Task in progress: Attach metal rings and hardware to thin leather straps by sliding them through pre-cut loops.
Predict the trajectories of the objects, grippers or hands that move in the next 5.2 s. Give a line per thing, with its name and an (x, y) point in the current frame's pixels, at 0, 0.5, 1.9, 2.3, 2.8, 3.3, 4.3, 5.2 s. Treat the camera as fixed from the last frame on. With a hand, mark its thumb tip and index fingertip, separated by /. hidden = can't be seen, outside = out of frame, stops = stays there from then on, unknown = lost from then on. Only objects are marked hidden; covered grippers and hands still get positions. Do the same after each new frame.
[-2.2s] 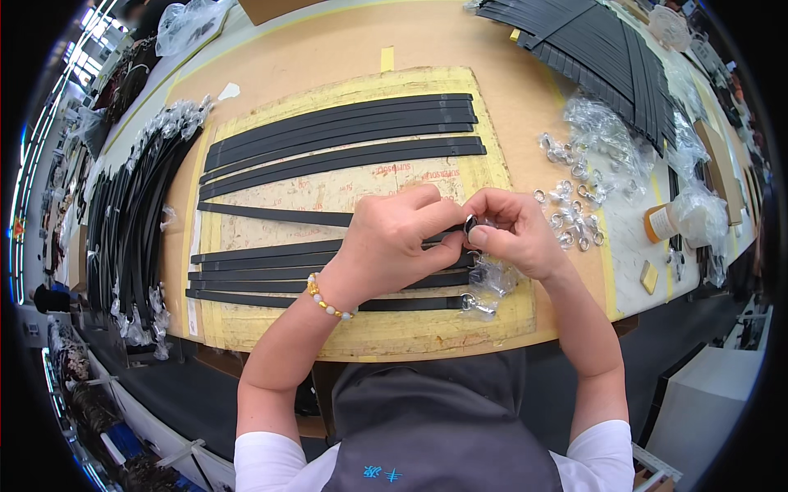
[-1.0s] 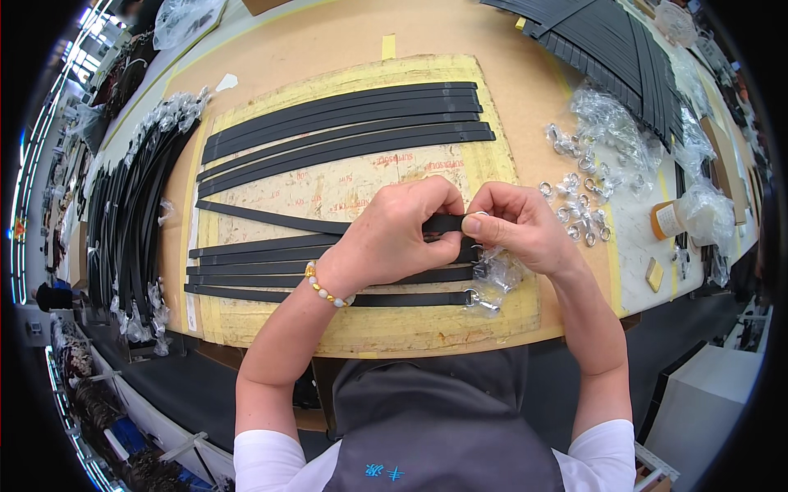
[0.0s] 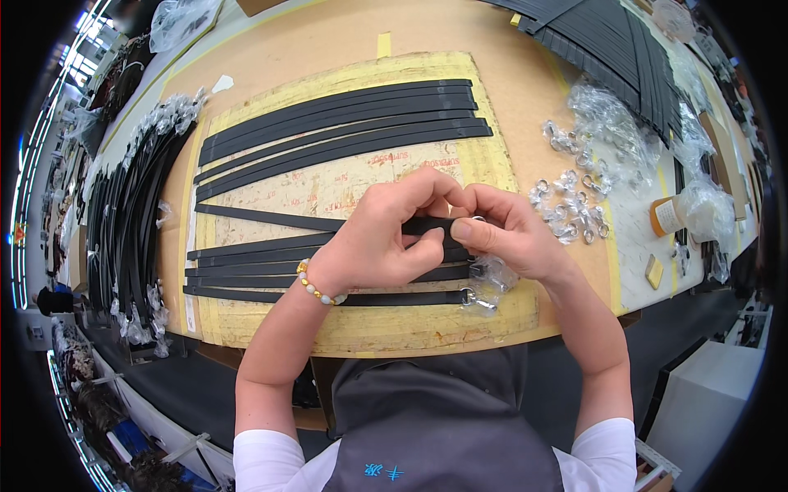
black leather strap: (327, 224) (305, 202) (318, 230) stops
black leather strap: (340, 150) (340, 150) (341, 156) (334, 160) (338, 173) (321, 194) (328, 219) (330, 215)
silver ring clasp in plastic wrap: (470, 224) (488, 208) (509, 229) (509, 229) (509, 229) (509, 229) (509, 229) hidden
silver ring clasp in plastic wrap: hidden hidden hidden (521, 189) (525, 182) (507, 174) (480, 198) (477, 220)
left hand: (432, 232)/(455, 202) (413, 195)/(412, 186) (351, 163)/(350, 150) (399, 164)/(398, 152) (426, 170)/(419, 158) (435, 181)/(435, 157) (449, 206)/(448, 181) (450, 232)/(453, 222)
right hand: (460, 221)/(455, 221) (469, 208)/(484, 216) (480, 197)/(481, 194) (536, 189)/(532, 179) (533, 186)/(539, 176) (509, 181)/(508, 170) (489, 193)/(479, 172) (461, 230)/(458, 222)

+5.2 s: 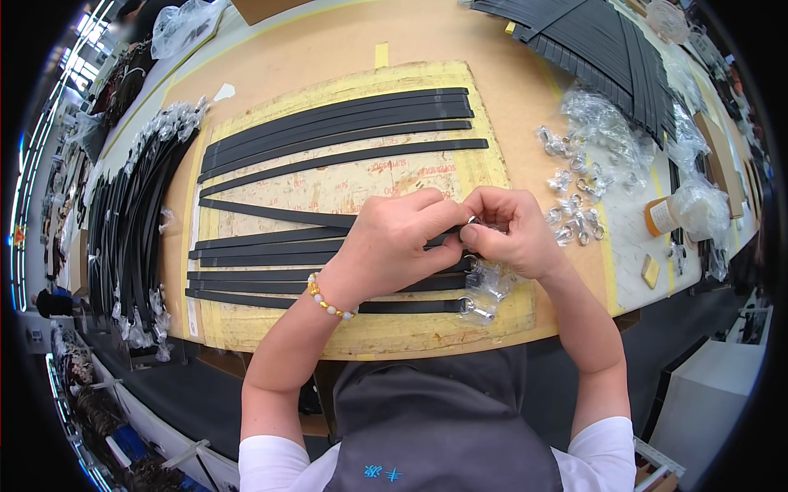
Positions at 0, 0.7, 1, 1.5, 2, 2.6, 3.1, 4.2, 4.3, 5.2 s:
black leather strap: (332, 220) (333, 229) (331, 230) (332, 229) (331, 230) (328, 233) (330, 234) (324, 231) (323, 231) (311, 229)
left hand: (448, 236)/(451, 226) (446, 235)/(442, 215) (447, 235)/(443, 214) (447, 239)/(445, 218) (443, 234)/(448, 200) (441, 241)/(441, 220) (426, 247)/(428, 227) (426, 234)/(428, 234) (429, 238)/(430, 236) (427, 232)/(423, 234)
right hand: (459, 233)/(456, 227) (461, 223)/(464, 227) (458, 225)/(464, 229) (456, 227)/(463, 231) (467, 222)/(462, 229) (451, 227)/(466, 235) (469, 245)/(464, 242) (462, 234)/(458, 235) (462, 235)/(459, 238) (457, 240)/(453, 243)

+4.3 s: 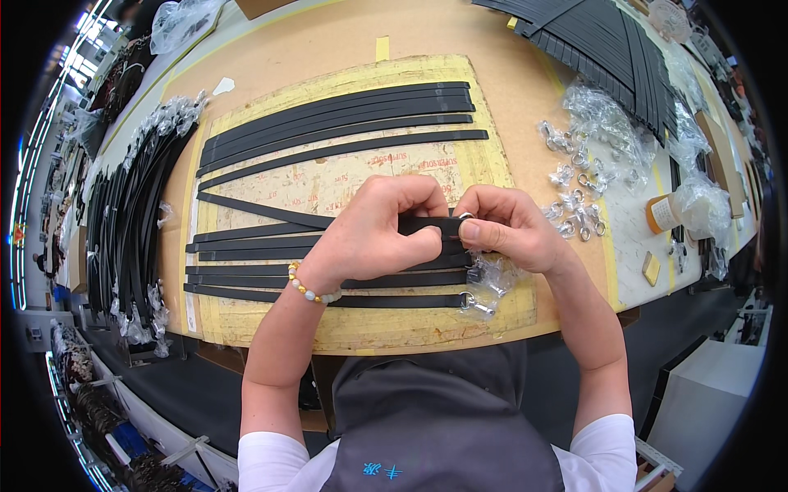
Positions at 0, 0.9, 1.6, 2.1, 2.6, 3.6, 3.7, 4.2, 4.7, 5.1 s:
black leather strap: (324, 223) (314, 220) (338, 234) (319, 232) stops
black leather strap: (340, 149) (340, 149) (341, 148) (348, 151) (327, 170) (322, 208) (325, 211) (335, 212) (343, 211) (344, 208)
silver ring clasp in plastic wrap: (468, 219) (463, 222) (541, 176) (506, 204) stops
silver ring clasp in plastic wrap: hidden (553, 134) (553, 134) (553, 133) (542, 143) (493, 180) (498, 183) (473, 195) (480, 222) (483, 212)
left hand: (431, 232)/(432, 229) (429, 225)/(425, 228) (314, 150)/(300, 152) (375, 153)/(373, 143) (424, 152)/(416, 132) (449, 195)/(445, 170) (450, 198)/(446, 171) (456, 210)/(454, 184) (463, 228)/(466, 210) (463, 228)/(465, 208)
right hand: (464, 229)/(461, 231) (459, 233)/(455, 237) (526, 170)/(532, 183) (533, 150)/(539, 153) (534, 158)/(539, 150) (503, 172)/(501, 165) (508, 176)/(504, 167) (492, 186)/(491, 177) (499, 211)/(485, 196) (465, 216)/(462, 208)

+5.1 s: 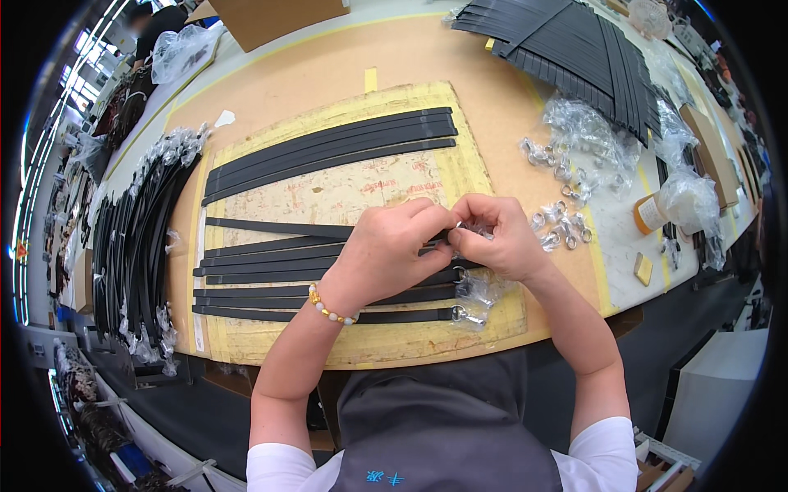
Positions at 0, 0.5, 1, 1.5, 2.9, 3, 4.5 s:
black leather strap: (326, 161) (326, 161) (326, 161) (326, 161) (326, 161) (326, 161) (293, 228)
silver ring clasp in plastic wrap: (465, 229) (453, 227) (455, 227) (462, 228) (469, 197) stops
silver ring clasp in plastic wrap: hidden (531, 149) (531, 149) (531, 149) (531, 150) (528, 153) (479, 192)
left hand: (447, 245)/(446, 226) (436, 241)/(429, 222) (437, 241)/(432, 221) (435, 240)/(433, 223) (418, 202)/(420, 197) (423, 206)/(424, 200) (434, 204)/(432, 184)
right hand: (449, 234)/(447, 227) (452, 227)/(449, 230) (451, 229)/(453, 232) (445, 233)/(450, 236) (538, 153)/(546, 146) (536, 159)/(541, 155) (486, 191)/(479, 194)

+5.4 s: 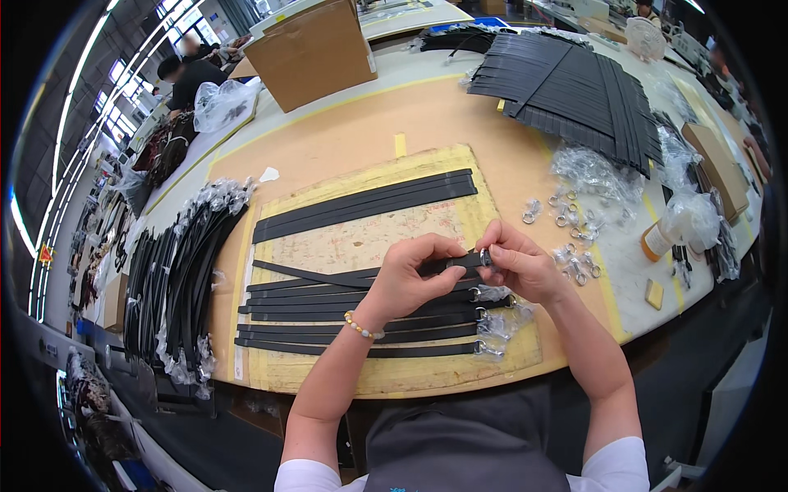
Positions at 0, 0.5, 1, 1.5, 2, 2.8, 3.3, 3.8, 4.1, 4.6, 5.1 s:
silver ring clasp in plastic wrap: (485, 257) (475, 266) (472, 278) (480, 282) (472, 275) (472, 277) (476, 275) (477, 277) (478, 282) (488, 266) (489, 266)
left hand: (456, 272)/(457, 255) (462, 277)/(461, 260) (459, 284)/(460, 271) (463, 290)/(468, 279) (459, 289)/(456, 270) (458, 290)/(455, 274) (459, 289)/(456, 274) (456, 293)/(454, 278) (458, 294)/(458, 282) (437, 281)/(435, 265) (440, 240)/(434, 231)
right hand: (492, 246)/(481, 247) (485, 260)/(480, 249) (489, 271)/(482, 262) (478, 286)/(476, 280) (469, 276)/(469, 277) (469, 277)/(473, 280) (465, 282)/(469, 282) (471, 280)/(473, 283) (461, 288)/(469, 298) (466, 268)/(476, 279) (534, 217)/(530, 215)

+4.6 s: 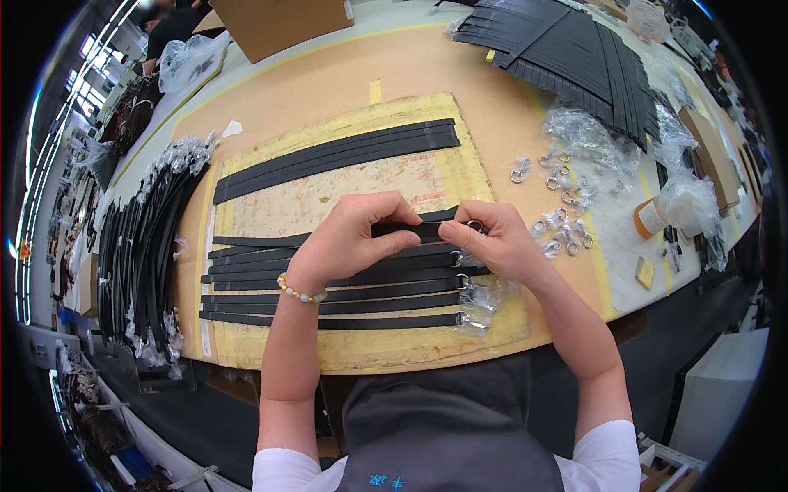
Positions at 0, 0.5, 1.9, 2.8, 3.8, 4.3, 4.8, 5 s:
black leather strap: (334, 161) (334, 161) (329, 204) (323, 203) (331, 224) (330, 228) (323, 230) (333, 240)
black leather strap: (332, 154) (332, 154) (331, 198) (319, 197) (332, 195) stops
black leather strap: (331, 148) (331, 148) (334, 186) (325, 178) (344, 174) stops
silver ring clasp in plastic wrap: (520, 170) (513, 177) (481, 178) (474, 181) (489, 200) (488, 204) (475, 207) (456, 218)
left hand: (415, 243)/(413, 224) (418, 195)/(412, 185) (427, 212)/(426, 193) (425, 200)/(419, 184) (444, 222)/(442, 196) (440, 223)/(436, 200) (422, 198)/(412, 187) (446, 215)/(438, 223)
right hand: (450, 229)/(460, 241) (523, 176)/(519, 174) (487, 174)/(480, 166) (483, 177)/(481, 171) (497, 198)/(488, 187) (494, 206)/(479, 189) (478, 209)/(474, 197) (462, 223)/(459, 211)

